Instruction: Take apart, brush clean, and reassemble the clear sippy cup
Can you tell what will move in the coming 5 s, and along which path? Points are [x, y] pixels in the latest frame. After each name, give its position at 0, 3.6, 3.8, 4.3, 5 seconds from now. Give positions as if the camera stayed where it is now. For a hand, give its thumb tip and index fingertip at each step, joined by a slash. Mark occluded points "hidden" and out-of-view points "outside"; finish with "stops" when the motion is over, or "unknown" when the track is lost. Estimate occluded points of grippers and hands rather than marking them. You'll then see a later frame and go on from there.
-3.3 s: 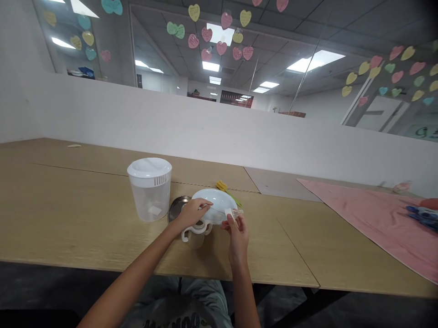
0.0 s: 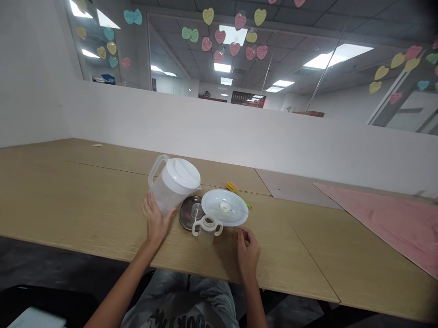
translucent pitcher with white lid: [173, 186] [163, 189] stops
yellow sponge brush with green handle: [235, 191] [250, 204] [246, 204] [239, 203] [218, 213]
left hand: [176, 206]/[151, 192] [224, 205]/[220, 206] [219, 202]/[219, 201] [208, 190]/[202, 179] [205, 189]/[202, 182]
right hand: [241, 230]/[238, 230] [254, 229]/[246, 238] [253, 228]/[245, 237] [248, 228]/[245, 240] [233, 234]/[231, 239]

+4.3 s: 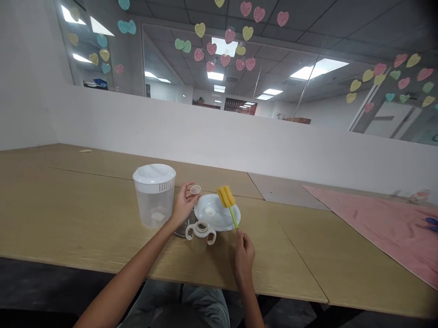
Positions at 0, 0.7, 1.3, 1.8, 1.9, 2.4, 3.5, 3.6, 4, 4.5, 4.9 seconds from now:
clear silicone spout: [196, 190] [198, 189] [187, 202] [184, 204] [184, 205] stops
yellow sponge brush with green handle: [230, 207] [210, 217] [220, 211] [224, 209] [226, 208] [231, 209] stops
left hand: [200, 194]/[195, 184] [197, 194]/[194, 187] [188, 204]/[184, 206] [194, 205]/[198, 205] [204, 206]/[207, 205] [218, 213]/[215, 212] [176, 216]/[179, 215] [176, 217]/[179, 216] [179, 213]/[182, 212] [178, 217]/[180, 216] [180, 222]/[181, 215]
right hand: [239, 232]/[237, 244] [224, 238]/[223, 244] [233, 236]/[231, 243] [234, 235]/[233, 243] [237, 235]/[234, 242] [240, 233]/[236, 238] stops

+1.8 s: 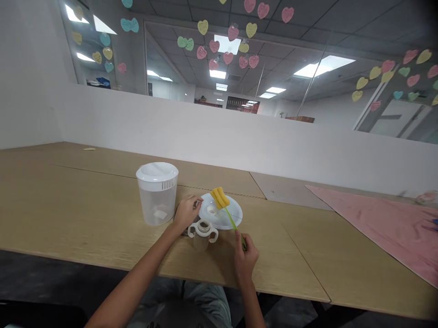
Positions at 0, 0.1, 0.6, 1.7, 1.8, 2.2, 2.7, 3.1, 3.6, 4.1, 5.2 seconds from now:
white screw ring: [211, 210] [211, 210] [211, 210] [211, 210] [211, 210] [211, 210] [211, 210] [211, 210] hidden hidden [185, 210]
yellow sponge brush with green handle: [226, 208] [228, 207] [233, 208] [233, 207] [234, 207] [235, 207] [234, 207] [233, 208] [233, 209] [233, 209] hidden
left hand: [196, 203]/[200, 203] [206, 204]/[209, 204] [220, 211]/[217, 211] [178, 214]/[181, 213] [178, 215]/[181, 214] [181, 211]/[184, 211] [180, 216]/[182, 214] [182, 220]/[183, 213] [218, 205]/[217, 204] [218, 212]/[215, 209] [189, 209]/[186, 206]

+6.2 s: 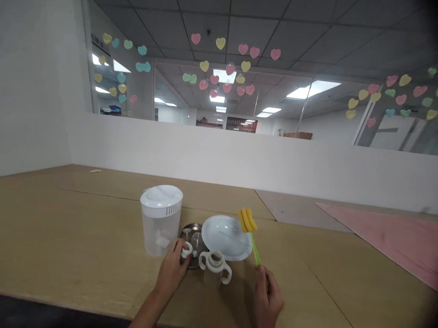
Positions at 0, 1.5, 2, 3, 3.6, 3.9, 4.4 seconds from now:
clear sippy cup with white handles: [214, 268] [221, 279] [201, 260] [223, 276] [220, 278] [222, 274] [215, 234]
yellow sponge brush with green handle: [251, 233] [259, 240] [249, 278] [248, 296] [242, 286] [242, 259] [295, 262]
left hand: [188, 255]/[189, 252] [221, 300]/[218, 275] [202, 270]/[201, 244] [220, 289]/[225, 258] [211, 269]/[219, 267] [212, 265]/[220, 259] [213, 238]/[220, 225]
right hand: [261, 271]/[256, 270] [271, 273]/[266, 258] [279, 291]/[263, 280] [261, 280]/[251, 274] [240, 214]/[237, 231] [253, 186]/[249, 205] [362, 277]/[349, 281]

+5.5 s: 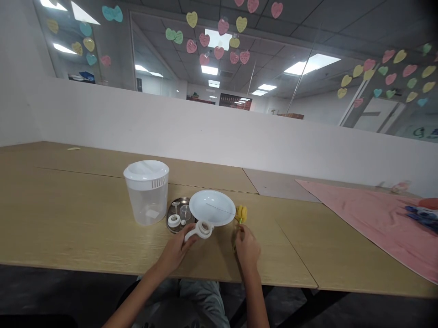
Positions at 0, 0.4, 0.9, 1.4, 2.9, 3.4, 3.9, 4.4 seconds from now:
clear silicone spout: [176, 205] [176, 205] hidden hidden [205, 198] [207, 199] [207, 203] [211, 204]
thin wire straw brush: [220, 210] [218, 209] [221, 209] [228, 211] [231, 207] [228, 209] [225, 212] hidden
left hand: [196, 236]/[197, 226] [196, 238]/[194, 222] [183, 213]/[181, 213] [183, 212]/[180, 215] [198, 213]/[207, 200] [197, 215]/[208, 200] [199, 216]/[209, 202] [202, 216]/[214, 202]
right hand: [241, 231]/[239, 226] [232, 214]/[232, 213] [213, 201]/[210, 203] [247, 219]/[240, 219] [236, 232]/[223, 226] [235, 231]/[222, 227] [235, 230]/[222, 231] [237, 226]/[223, 226]

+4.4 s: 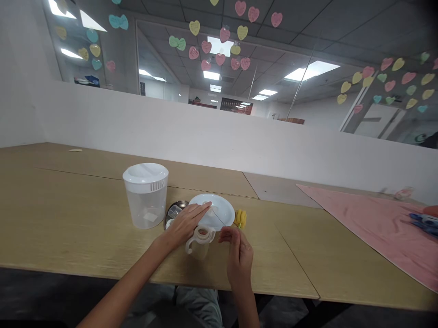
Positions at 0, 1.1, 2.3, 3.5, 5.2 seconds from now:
clear silicone spout: [210, 208] [217, 212] [217, 232] [203, 197] [199, 217]
thin wire straw brush: [219, 218] [224, 220] [224, 235] [224, 214] hidden
left hand: [201, 220]/[212, 207] [203, 218]/[213, 216] [212, 231]/[217, 229] [198, 198]/[202, 197] [199, 219]/[206, 217]
right hand: [235, 231]/[222, 231] [241, 236]/[226, 231] [237, 234]/[223, 243] [246, 228]/[241, 240] [227, 231]/[222, 232]

